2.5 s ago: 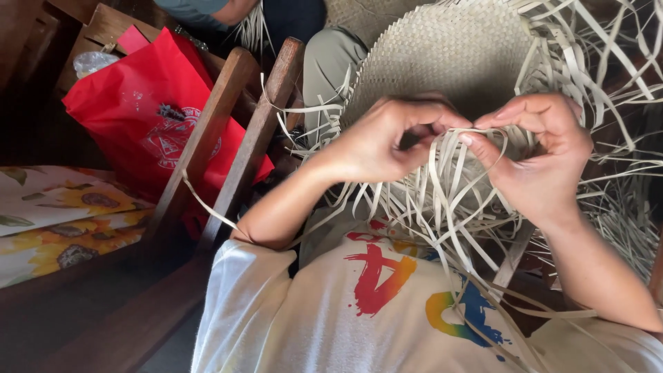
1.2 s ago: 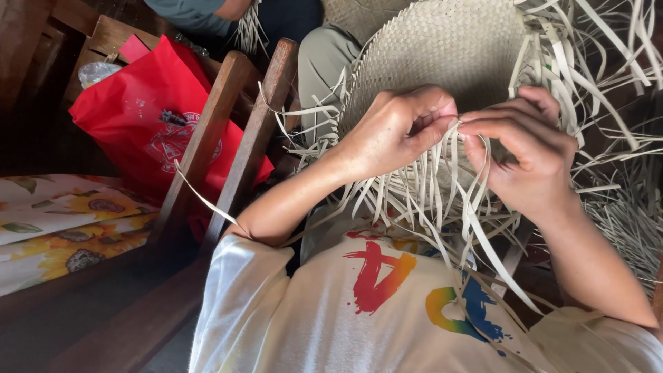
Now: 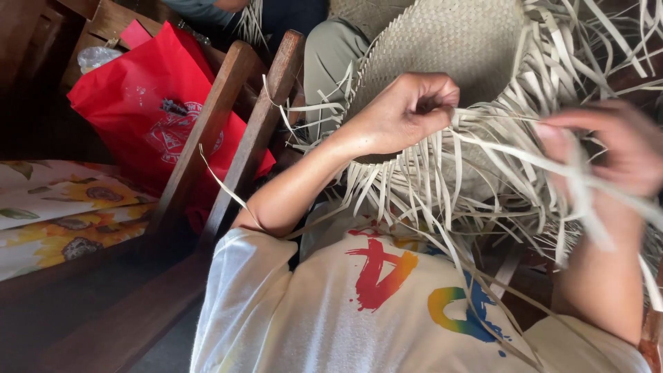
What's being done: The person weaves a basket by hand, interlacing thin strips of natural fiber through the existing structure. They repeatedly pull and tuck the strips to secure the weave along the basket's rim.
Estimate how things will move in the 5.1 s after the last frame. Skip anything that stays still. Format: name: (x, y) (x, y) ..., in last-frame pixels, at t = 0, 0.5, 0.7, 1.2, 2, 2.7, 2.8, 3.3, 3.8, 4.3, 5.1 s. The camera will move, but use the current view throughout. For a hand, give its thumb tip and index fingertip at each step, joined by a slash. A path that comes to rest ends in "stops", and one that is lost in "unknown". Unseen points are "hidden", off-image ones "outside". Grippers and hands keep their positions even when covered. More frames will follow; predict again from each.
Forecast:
partly woven straw basket with loose fiber strips: (451, 93) (450, 92) (449, 93) (450, 93) (456, 95) (458, 93) (462, 95) (460, 95) (457, 96) (457, 97) (462, 100)
left hand: (448, 114)/(442, 122) (453, 127)/(449, 133) (465, 128)/(457, 135) (458, 118)/(463, 123) (460, 112)/(464, 115) (466, 116)/(473, 115) (472, 120)/(476, 124) (475, 114)/(474, 124) (465, 109)/(461, 114) (469, 116)/(463, 124) (463, 116)/(473, 129)
right hand: (533, 126)/(542, 118) (484, 150)/(477, 140) (464, 129)/(471, 128) (481, 110)/(483, 111) (487, 92)/(491, 90) (488, 114)/(486, 95) (488, 119)/(487, 99) (479, 127)/(481, 118) (485, 198)/(477, 182) (492, 119)/(503, 121) (541, 69)/(546, 70)

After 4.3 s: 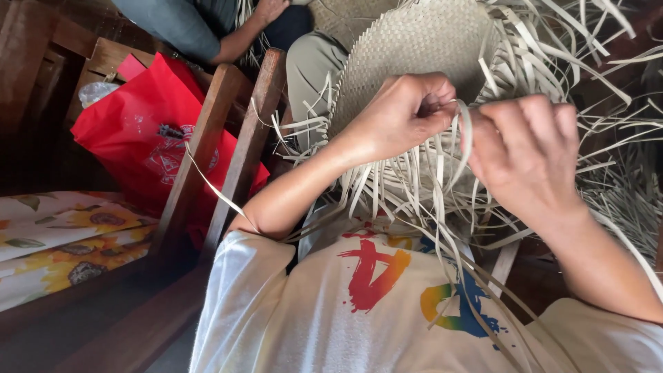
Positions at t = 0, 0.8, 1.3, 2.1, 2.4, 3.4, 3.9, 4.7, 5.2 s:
partly woven straw basket with loose fiber strips: (433, 95) (439, 98) (434, 96) (434, 99) (432, 100) (479, 45) (450, 75) (456, 84) (459, 85)
left hand: (446, 113)/(441, 120) (441, 114)/(451, 125) (447, 113)/(445, 118) (447, 111)/(455, 110) (456, 103)/(451, 114) (492, 72)/(510, 93) (452, 119)/(470, 75) (472, 112)/(459, 121) (473, 127)/(461, 126)
right hand: (470, 114)/(481, 115) (510, 62)/(514, 62) (462, 110)/(471, 108) (468, 121)/(475, 116) (463, 131)/(466, 120) (535, 259)/(530, 210) (456, 140)/(446, 106) (489, 141)/(506, 134) (482, 142)/(492, 150)

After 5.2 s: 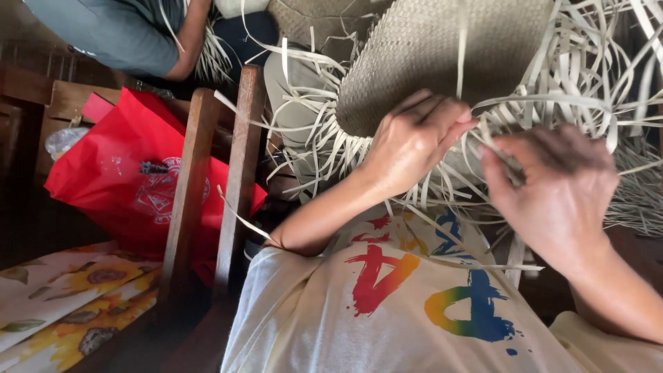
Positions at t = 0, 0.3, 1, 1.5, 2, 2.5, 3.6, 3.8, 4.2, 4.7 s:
partly woven straw basket with loose fiber strips: (451, 83) (442, 90) (434, 92) (430, 96) (426, 98) (426, 98) (420, 91) (424, 91) stops
left hand: (473, 124)/(460, 125) (460, 158)/(454, 136) (436, 133)/(441, 123) (421, 138)/(418, 140) (413, 144)/(415, 143) (415, 145)/(416, 141) (408, 138)/(400, 147) (410, 142)/(404, 144) (411, 150)/(411, 121) (412, 146)/(407, 122)
right hand: (483, 137)/(493, 143) (446, 165)/(453, 157) (449, 124)/(444, 96) (448, 137)/(447, 125) (445, 126)/(438, 107) (424, 134)/(430, 135) (420, 136)/(423, 130) (416, 130)/(430, 121) (418, 133)/(437, 127) (424, 139)/(424, 132)

